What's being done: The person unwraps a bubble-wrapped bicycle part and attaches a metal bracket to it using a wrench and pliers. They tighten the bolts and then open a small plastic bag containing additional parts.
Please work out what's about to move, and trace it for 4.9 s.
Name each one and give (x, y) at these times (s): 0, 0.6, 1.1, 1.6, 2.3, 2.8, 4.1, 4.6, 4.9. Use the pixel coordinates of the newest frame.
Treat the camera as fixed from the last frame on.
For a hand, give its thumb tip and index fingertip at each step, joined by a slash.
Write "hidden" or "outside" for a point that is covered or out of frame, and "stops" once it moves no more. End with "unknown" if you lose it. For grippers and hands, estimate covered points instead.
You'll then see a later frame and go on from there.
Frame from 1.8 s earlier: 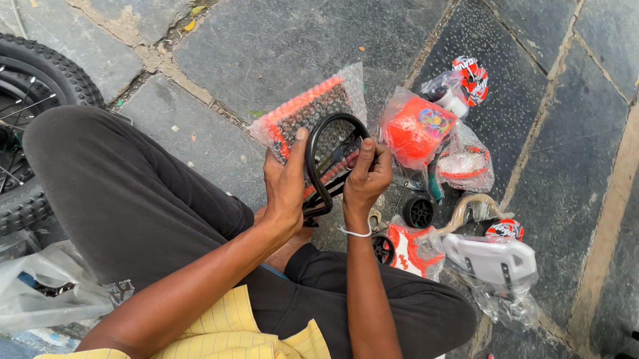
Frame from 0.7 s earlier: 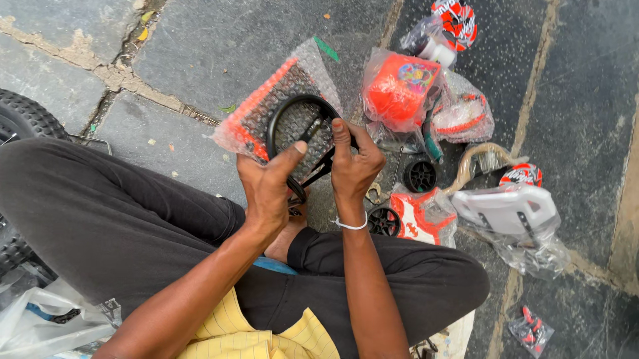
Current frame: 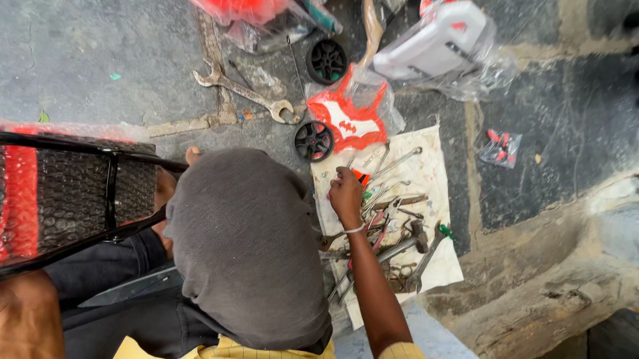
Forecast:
black metal bicycle carrier with bubble-wrapped pads: (31, 180) (50, 191) (22, 195) outside outside (8, 204) (3, 214) (32, 209) (29, 211)
small silver bolt: hidden hidden hidden hidden hidden hidden (60, 242) (83, 238) (79, 239)
small silver bolt: hidden hidden hidden hidden hidden hidden (131, 161) (92, 176) (102, 171)
right hand: (332, 178)/(338, 168) (343, 180)/(343, 178) (331, 177)/(333, 177) (427, 100)/(432, 99) (79, 236)/(47, 235) (82, 228)/(74, 229) (129, 162)/(126, 143) (101, 179)/(90, 166) (108, 172)/(102, 159)

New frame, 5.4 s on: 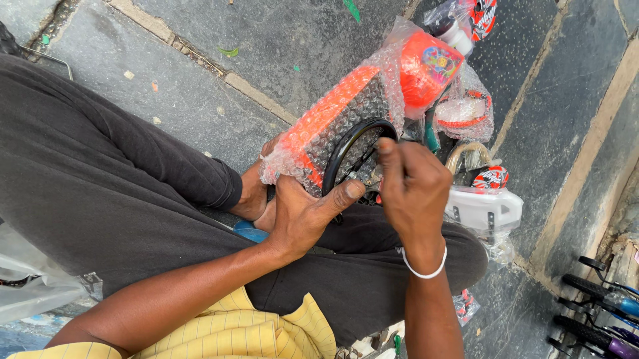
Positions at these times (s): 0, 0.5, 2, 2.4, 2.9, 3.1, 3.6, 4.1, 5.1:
black metal bicycle carrier with bubble-wrapped pads: (344, 138) (343, 136) (340, 109) (467, 260) outside outside (507, 303) (497, 267) (392, 188)
small silver bolt: (352, 176) (352, 174) (327, 132) (452, 204) outside (599, 330) (504, 255) (496, 217) hidden
small silver bolt: hidden hidden (374, 111) (596, 240) outside outside (566, 293) (555, 253) hidden
left hand: (360, 186)/(355, 158) (359, 187)/(355, 156) (309, 112)/(320, 89) unknown
right hand: (389, 145)/(395, 153) (385, 140)/(392, 149) (404, 172)/(425, 156) (438, 330)/(601, 279) outside outside/(632, 357) (473, 351)/(543, 294) (486, 307)/(526, 261) (404, 210)/(439, 199)

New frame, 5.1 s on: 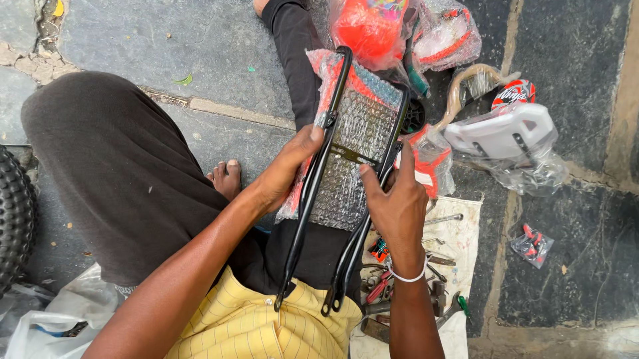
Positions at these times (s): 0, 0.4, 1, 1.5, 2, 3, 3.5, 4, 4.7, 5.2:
black metal bicycle carrier with bubble-wrapped pads: (351, 150) (356, 148) (354, 148) (350, 149) (352, 148) (344, 143) (351, 147) (345, 139) (333, 138) (335, 137)
left hand: (316, 137)/(332, 129) (315, 226)/(325, 185) (329, 202)/(324, 185) (324, 198)/(324, 188) (328, 204)/(324, 189) (327, 135)/(320, 119) (327, 181)/(312, 122) (327, 186)/(308, 125) stops
right hand: (372, 165)/(405, 141) (384, 159)/(401, 136) (385, 160)/(407, 133) (373, 172)/(406, 140) (370, 176)/(408, 146) (402, 184)/(404, 178) (382, 199)/(383, 198) (340, 160)/(338, 149) (334, 159)/(341, 152) (332, 158)/(342, 152)

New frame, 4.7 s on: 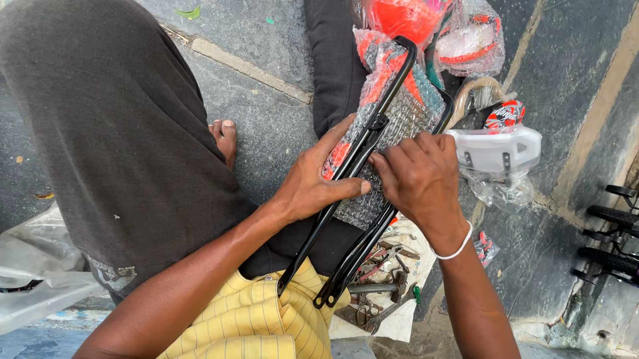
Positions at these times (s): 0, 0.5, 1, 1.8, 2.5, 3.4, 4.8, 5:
black metal bicycle carrier with bubble-wrapped pads: (384, 140) (385, 139) (388, 141) (388, 144) (387, 144) (388, 145) (402, 142) (401, 146)
right hand: (375, 160)/(387, 155) (374, 159)/(386, 156) (392, 169)/(397, 158) (393, 177)/(402, 169) (397, 176)/(397, 164) (394, 177)/(404, 172) (381, 164)/(391, 157) (381, 161)/(389, 160)

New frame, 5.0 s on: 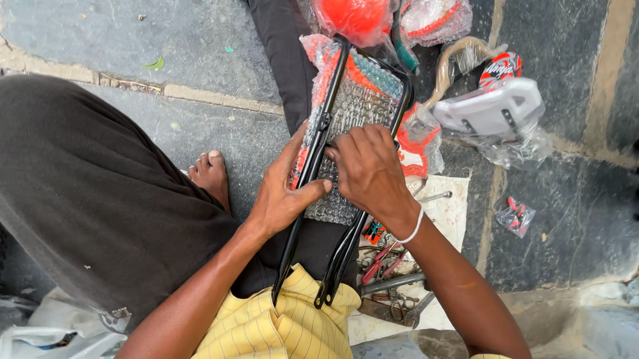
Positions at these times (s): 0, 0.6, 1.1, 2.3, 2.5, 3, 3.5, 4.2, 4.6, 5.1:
black metal bicycle carrier with bubble-wrapped pads: (349, 130) (343, 151) (329, 143) outside (182, 4) (191, 11) (174, 24) outside outside (251, 57)
pink-handled pliers: (379, 264) (379, 264) (379, 264) (404, 175) (389, 137) (362, 141) (327, 167) outside (375, 120) (341, 176)
small silver bolt: hidden (328, 154) (314, 142) (164, 19) (150, 13) (155, 22) (132, 30) (103, 22) (68, 17) hidden
small silver bolt: hidden (360, 161) (345, 147) (231, 20) (224, 15) (232, 18) (216, 27) (197, 18) outside hidden
left hand: (325, 186)/(307, 121) (335, 179)/(321, 135) (313, 165)/(313, 147) outside outside outside outside outside outside (248, 32)/outside
right hand: (333, 150)/(338, 147) (471, 218)/(471, 217) (413, 250)/(411, 250) (390, 189)/(411, 162) (369, 158)/(388, 124) (349, 156)/(357, 125) (313, 175)/(317, 151) (548, 146)/(591, 115) (351, 139)/(367, 100) (365, 187)/(348, 194)

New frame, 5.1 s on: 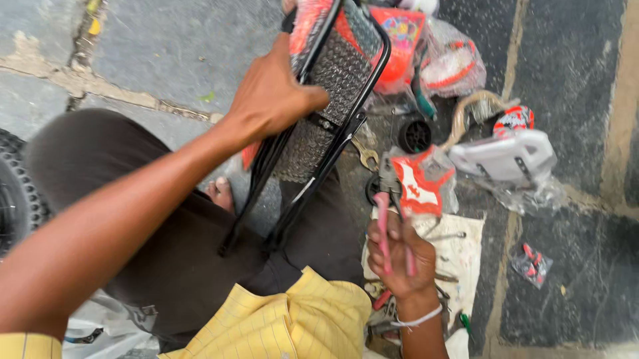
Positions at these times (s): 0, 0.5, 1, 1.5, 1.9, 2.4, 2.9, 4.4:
black metal bicycle carrier with bubble-wrapped pads: (319, 115) (326, 174) (327, 173) (327, 173) (327, 174) (326, 176) (326, 175) (331, 183)
pink-handled pliers: (389, 209) (371, 191) (366, 201) (369, 189) (365, 206) (363, 212) (368, 198) (360, 219)
left hand: (320, 98)/(289, 53) (369, 151)/(342, 106) (377, 155)/(347, 104) (379, 156)/(348, 107) (377, 154)/(346, 109) (377, 159)/(350, 108) (375, 156)/(348, 107) (368, 169)/(349, 118)
right hand: (411, 220)/(395, 227) (388, 229)/(383, 192) (377, 225)/(370, 207) (386, 221)/(379, 189) (372, 234)/(368, 210) (366, 228)/(359, 217) (368, 219)/(368, 219) (358, 232)/(352, 227)

